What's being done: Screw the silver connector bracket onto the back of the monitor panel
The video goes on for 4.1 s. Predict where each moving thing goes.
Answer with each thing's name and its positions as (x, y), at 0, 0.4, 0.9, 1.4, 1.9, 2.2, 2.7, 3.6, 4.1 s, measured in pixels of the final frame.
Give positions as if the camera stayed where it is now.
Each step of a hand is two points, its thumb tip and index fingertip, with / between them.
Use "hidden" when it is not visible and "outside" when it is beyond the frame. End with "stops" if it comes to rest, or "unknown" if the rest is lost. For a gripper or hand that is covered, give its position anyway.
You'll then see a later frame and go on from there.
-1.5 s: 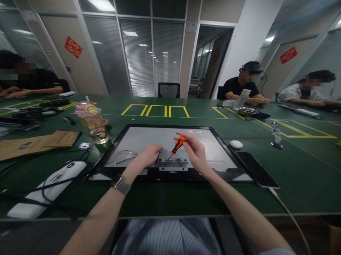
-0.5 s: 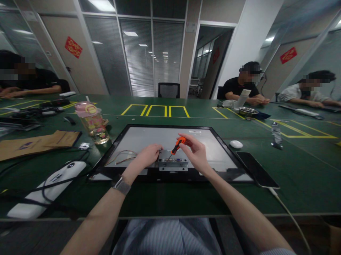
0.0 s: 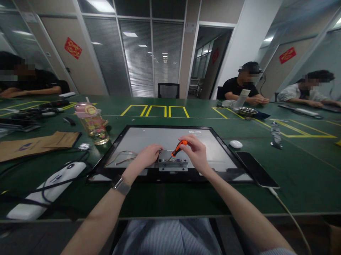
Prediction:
right hand: (180, 145)/(178, 140) (183, 142)/(178, 135) (180, 145)/(177, 136) (184, 145)/(179, 135) (178, 146)/(177, 136) (184, 144)/(179, 133) (181, 145)/(178, 137) (184, 144)/(179, 133) (179, 146)/(178, 138)

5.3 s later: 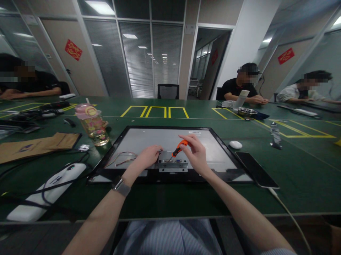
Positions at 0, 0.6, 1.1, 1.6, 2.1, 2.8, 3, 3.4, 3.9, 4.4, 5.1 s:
left hand: (158, 152)/(163, 152) (157, 152)/(163, 152) (157, 151)/(162, 149) (162, 153)/(162, 151) (162, 164)/(164, 151) (161, 164)/(163, 151) unknown

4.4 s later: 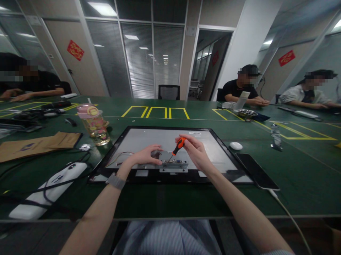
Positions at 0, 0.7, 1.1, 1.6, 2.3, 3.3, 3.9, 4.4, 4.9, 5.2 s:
right hand: (185, 141)/(180, 136) (180, 145)/(179, 140) (183, 143)/(180, 136) (185, 143)/(185, 140) (186, 140)/(180, 132) (182, 144)/(182, 144) (184, 144)/(182, 141) (185, 141)/(179, 133) (184, 142)/(180, 138) (183, 143)/(180, 132)

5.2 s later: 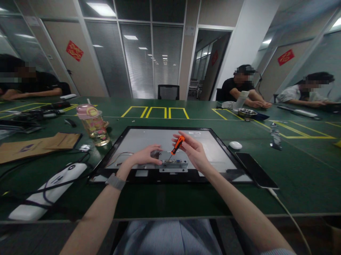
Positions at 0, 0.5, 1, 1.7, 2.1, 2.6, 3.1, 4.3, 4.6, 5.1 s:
orange and black screwdriver: (176, 147) (177, 147) (177, 146) (177, 147) (178, 148) (178, 148) (178, 149) (175, 147) (185, 146) (186, 146)
right hand: (183, 143)/(180, 132) (182, 143)/(179, 135) (184, 141)/(180, 133) (185, 139)/(180, 133) (183, 142)/(180, 134) (179, 145)/(178, 137) (179, 145)/(178, 138) (179, 148)/(178, 134) (185, 143)/(190, 131) (185, 143)/(188, 134)

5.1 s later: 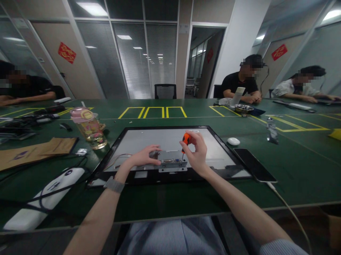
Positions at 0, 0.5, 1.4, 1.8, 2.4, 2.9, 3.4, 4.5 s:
right hand: (182, 142)/(185, 132) (182, 143)/(184, 133) (188, 137)/(182, 131) (188, 139)/(182, 135) (188, 139)/(183, 131) (190, 139)/(184, 133) (190, 139)/(183, 133) (192, 134)/(185, 132)

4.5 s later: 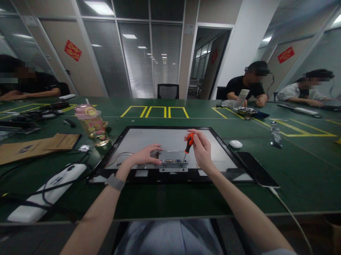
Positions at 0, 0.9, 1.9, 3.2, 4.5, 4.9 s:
right hand: (194, 135)/(188, 132) (187, 139)/(186, 136) (192, 137)/(185, 133) (189, 138)/(187, 135) (191, 136)/(186, 134) (186, 140)/(185, 136)

